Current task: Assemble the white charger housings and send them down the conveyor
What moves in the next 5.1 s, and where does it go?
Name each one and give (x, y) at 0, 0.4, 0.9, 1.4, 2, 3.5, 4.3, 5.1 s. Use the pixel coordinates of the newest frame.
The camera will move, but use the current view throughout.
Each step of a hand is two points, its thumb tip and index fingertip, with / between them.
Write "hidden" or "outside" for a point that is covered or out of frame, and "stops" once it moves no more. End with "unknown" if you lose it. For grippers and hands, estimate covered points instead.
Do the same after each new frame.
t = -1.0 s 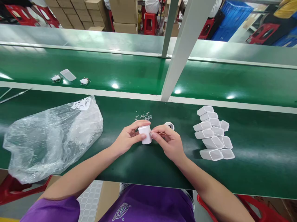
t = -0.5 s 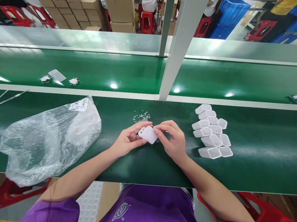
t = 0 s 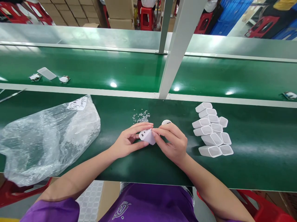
white charger housing: (148, 136) (146, 135) (143, 132) (147, 133) (138, 137) (142, 137) (139, 135) (138, 135)
left hand: (148, 144)/(152, 127) (148, 143)/(151, 126) (146, 139)/(153, 129) (145, 135)/(150, 121) (142, 132)/(145, 131) (142, 130)/(145, 130) (144, 132)/(145, 132) (143, 134)/(144, 131)
right hand: (156, 130)/(152, 132) (155, 130)/(151, 131) (153, 132)/(146, 130) (153, 128)/(149, 127) (143, 135)/(142, 132) (144, 134)/(142, 131) (144, 134)/(142, 133) (143, 136)/(142, 134)

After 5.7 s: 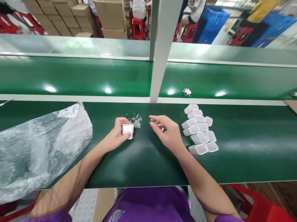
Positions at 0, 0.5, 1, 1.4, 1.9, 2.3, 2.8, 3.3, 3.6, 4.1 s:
white charger housing: (128, 131) (123, 92) (126, 87) (118, 88) (47, 91) stops
white charger housing: (191, 109) (193, 110) (193, 109) (185, 105) (134, 121) (125, 115) (127, 116) stops
left hand: (131, 132)/(127, 123) (124, 92)/(124, 85) (129, 85)/(129, 82) (125, 87)/(123, 78) (134, 125)/(135, 113) (126, 117)/(127, 108) (127, 118)/(128, 110) stops
right hand: (153, 123)/(148, 118) (191, 113)/(189, 110) (191, 114)/(188, 110) (190, 104)/(185, 97) (145, 120)/(143, 118) (144, 121)/(141, 121) (142, 120)/(143, 122) (142, 120)/(141, 123) (143, 120)/(143, 122) (142, 120)/(140, 122)

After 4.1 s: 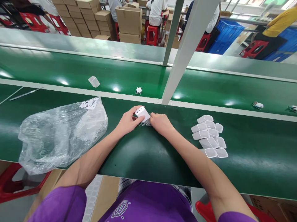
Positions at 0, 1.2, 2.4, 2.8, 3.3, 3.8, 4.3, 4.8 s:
white charger housing: (142, 114) (159, 123) (155, 128) (155, 128) (154, 129) (154, 128) (152, 126) (138, 104)
left hand: (144, 116)/(144, 108) (160, 137)/(154, 125) (155, 129)/(155, 128) (155, 130)/(154, 129) (154, 131)/(154, 130) (153, 128)/(154, 127) (151, 133)/(150, 125) (139, 105)/(138, 96)
right hand: (153, 118)/(151, 121) (163, 128)/(158, 127) (156, 131)/(153, 128) (155, 131)/(153, 130) (155, 133)/(153, 132) (155, 131)/(152, 128) (155, 132)/(152, 130) (168, 121)/(163, 119)

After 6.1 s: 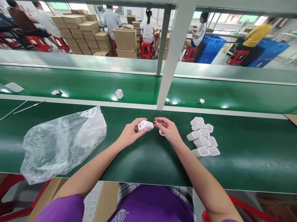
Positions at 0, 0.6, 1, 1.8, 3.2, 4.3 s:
white charger housing: (146, 126) (137, 120) (139, 122) (146, 134) (145, 138) (143, 142)
left hand: (148, 128)/(147, 121) (137, 120)/(136, 115) (140, 122)/(140, 118) (147, 131)/(148, 128) (149, 136)/(148, 130) (146, 130)/(150, 129)
right hand: (156, 123)/(152, 120) (149, 122)/(148, 124) (149, 122)/(147, 124) (154, 126)/(152, 128) (152, 132)/(149, 132) (148, 132)/(145, 130)

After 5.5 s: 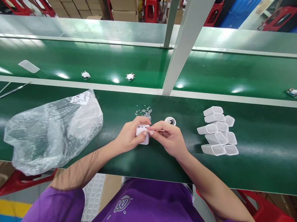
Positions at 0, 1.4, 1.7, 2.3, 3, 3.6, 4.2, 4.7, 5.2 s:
white charger housing: (143, 134) (144, 134) (145, 133) (131, 91) (132, 71) (78, 68) stops
white charger housing: (213, 111) (213, 111) (213, 111) (215, 111) (218, 111) (141, 110) (138, 111) (148, 124) (152, 130)
left hand: (147, 129)/(149, 124) (147, 129)/(146, 120) (146, 128)/(146, 121) (135, 94)/(134, 85) (137, 75)/(128, 58) (144, 112)/(140, 103) (142, 115)/(139, 107) (149, 131)/(150, 120) (155, 137)/(155, 127)
right hand: (149, 132)/(146, 131) (149, 131)/(146, 129) (149, 129)/(147, 128) (208, 103)/(203, 95) (217, 110)/(208, 112) (163, 116)/(160, 113) (152, 111)/(150, 114) (156, 119)/(155, 121) (165, 123)/(161, 124)

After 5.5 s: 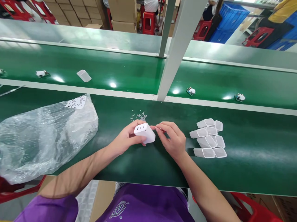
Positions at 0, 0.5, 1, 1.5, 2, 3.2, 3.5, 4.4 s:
white charger housing: (145, 133) (148, 135) (146, 136) (144, 134) (144, 139) (142, 140) (143, 131) hidden
left hand: (148, 137)/(146, 127) (152, 141)/(149, 131) (153, 142)/(147, 132) (151, 140)/(146, 131) (148, 137)/(149, 132) (147, 135)/(146, 134) (145, 134)/(143, 123) unknown
right hand: (159, 128)/(155, 128) (157, 133)/(153, 135) (155, 135)/(152, 136) (154, 136)/(149, 134) (151, 135)/(147, 132) (149, 137)/(145, 136) (159, 128)/(152, 124) (199, 130)/(197, 126)

